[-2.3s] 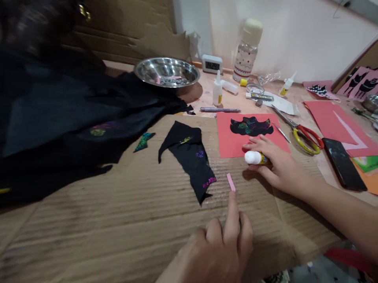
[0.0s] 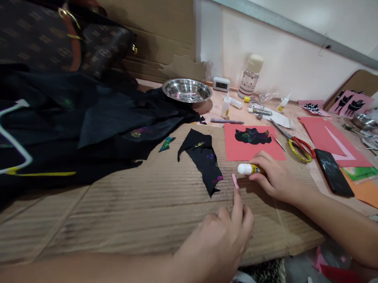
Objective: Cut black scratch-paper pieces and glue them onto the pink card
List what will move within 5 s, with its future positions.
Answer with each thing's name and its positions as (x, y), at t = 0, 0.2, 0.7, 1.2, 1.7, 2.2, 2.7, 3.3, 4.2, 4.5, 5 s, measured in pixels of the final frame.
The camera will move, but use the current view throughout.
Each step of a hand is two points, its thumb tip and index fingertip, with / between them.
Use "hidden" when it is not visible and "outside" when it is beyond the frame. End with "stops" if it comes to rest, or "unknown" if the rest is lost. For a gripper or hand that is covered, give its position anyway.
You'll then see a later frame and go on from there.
yellow and white glue stick: (250, 169) (252, 169) (249, 169) (249, 170) (252, 177) (247, 176) (250, 180) (249, 177) (248, 178) (248, 167) (248, 178)
right hand: (248, 173)/(247, 170) (246, 175)/(248, 169) (246, 175)/(249, 167) (246, 174)/(248, 167) (257, 180)/(245, 175) (249, 180)/(240, 174) (252, 184)/(242, 178) (251, 179)/(244, 174) (249, 182)/(243, 175) (249, 172)/(244, 165) (249, 181)/(242, 176)

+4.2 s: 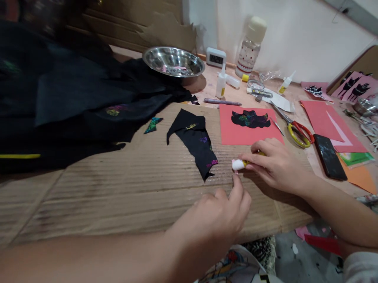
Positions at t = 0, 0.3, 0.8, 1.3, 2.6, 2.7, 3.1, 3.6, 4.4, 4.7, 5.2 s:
yellow and white glue stick: (245, 163) (244, 151) (244, 163) (246, 171) (249, 156) (248, 159) (246, 160) (248, 159) (247, 167) (247, 171) (246, 172)
left hand: (239, 210)/(237, 194) (239, 210)/(238, 193) (238, 212)/(236, 195) (237, 215)/(237, 196) (238, 212)/(238, 192) (238, 214)/(239, 192) (236, 221)/(241, 199) (219, 203)/(238, 179) (216, 200)/(238, 179) (223, 203)/(236, 182) (228, 202)/(234, 182)
right hand: (245, 167)/(239, 160) (246, 157)/(241, 149) (245, 166)/(238, 161) (248, 174)/(240, 168) (251, 157)/(245, 151) (251, 160)/(245, 153) (246, 165)/(242, 158) (248, 162)/(245, 157) (249, 166)/(242, 163) (248, 171)/(239, 166) (248, 173)/(239, 167)

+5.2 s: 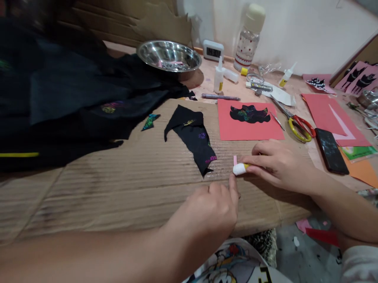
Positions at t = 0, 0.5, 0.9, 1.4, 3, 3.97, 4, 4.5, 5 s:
yellow and white glue stick: (245, 167) (245, 159) (248, 143) (246, 146) (278, 122) (276, 121) (276, 121) (276, 123) (289, 113)
left hand: (227, 197)/(234, 177) (222, 196)/(234, 176) (225, 196)/(235, 175) (224, 192)/(235, 174) (218, 124)/(212, 127) (219, 124)/(215, 127) (219, 124)/(216, 127) (220, 127)/(215, 131) (223, 130)/(217, 135)
right hand: (246, 168)/(238, 163) (245, 161)/(241, 158) (249, 150)/(245, 145) (247, 148)/(244, 138) (275, 115)/(265, 117) unknown

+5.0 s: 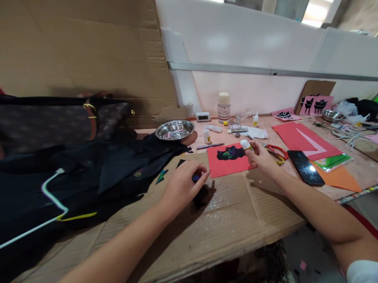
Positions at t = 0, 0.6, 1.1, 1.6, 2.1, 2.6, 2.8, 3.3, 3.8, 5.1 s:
yellow and white glue stick: (248, 149) (249, 151) (247, 151) (252, 147) (234, 130) (221, 130) (217, 127) stops
pink-backed black scratch-paper strip: hidden hidden hidden hidden hidden (204, 164) (202, 170) (212, 204) (216, 172) hidden
left hand: (208, 172)/(205, 176) (206, 170)/(204, 174) (206, 170)/(205, 173) (209, 174)/(206, 179) (211, 178)/(209, 183) (197, 157)/(197, 166) (195, 161)/(194, 170) (207, 190)/(210, 198) (213, 170)/(212, 178) (217, 186)/(216, 165)
right hand: (244, 148)/(245, 149) (246, 147)/(248, 151) (244, 147)/(246, 149) (247, 142)/(247, 148) (230, 128)/(233, 130) (220, 130)/(224, 124) (226, 135)/(225, 133) (211, 194)/(198, 195) (221, 169)/(221, 173) (231, 158)/(230, 161)

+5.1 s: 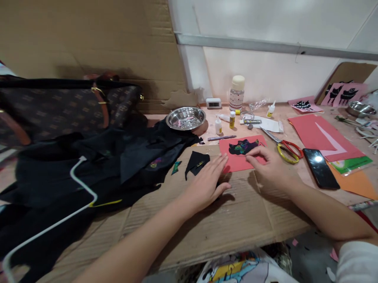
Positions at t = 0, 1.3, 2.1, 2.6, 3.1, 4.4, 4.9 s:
left hand: (230, 182)/(229, 160) (227, 199)/(235, 194) (225, 201)/(239, 191) (224, 200)/(238, 191) (232, 198)/(238, 192) (235, 190)/(242, 183) (238, 191)/(244, 183)
right hand: (246, 157)/(245, 160) (246, 180)/(243, 182) (244, 181)/(241, 182) (245, 182)/(240, 181) (246, 184)/(241, 182) (255, 169)/(260, 176) (254, 166)/(258, 172)

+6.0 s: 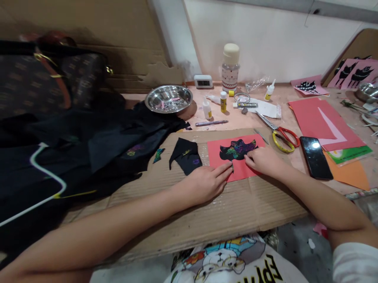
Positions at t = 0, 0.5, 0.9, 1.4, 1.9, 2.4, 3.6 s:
steel bowl with small decorations: (169, 99) (169, 99) (169, 99) (171, 100) (149, 72) (216, 143) (216, 159)
left hand: (225, 181)/(231, 171) (227, 183)/(232, 169) (228, 183)/(231, 176) (155, 103)/(143, 96) (131, 92)/(139, 91) (189, 148)/(194, 145) (200, 157)/(200, 160)
right hand: (245, 156)/(250, 162) (246, 156)/(251, 161) (247, 156)/(252, 162) (248, 155)/(252, 160) (245, 151)/(250, 159) (232, 134)/(227, 126) (228, 151)/(225, 150)

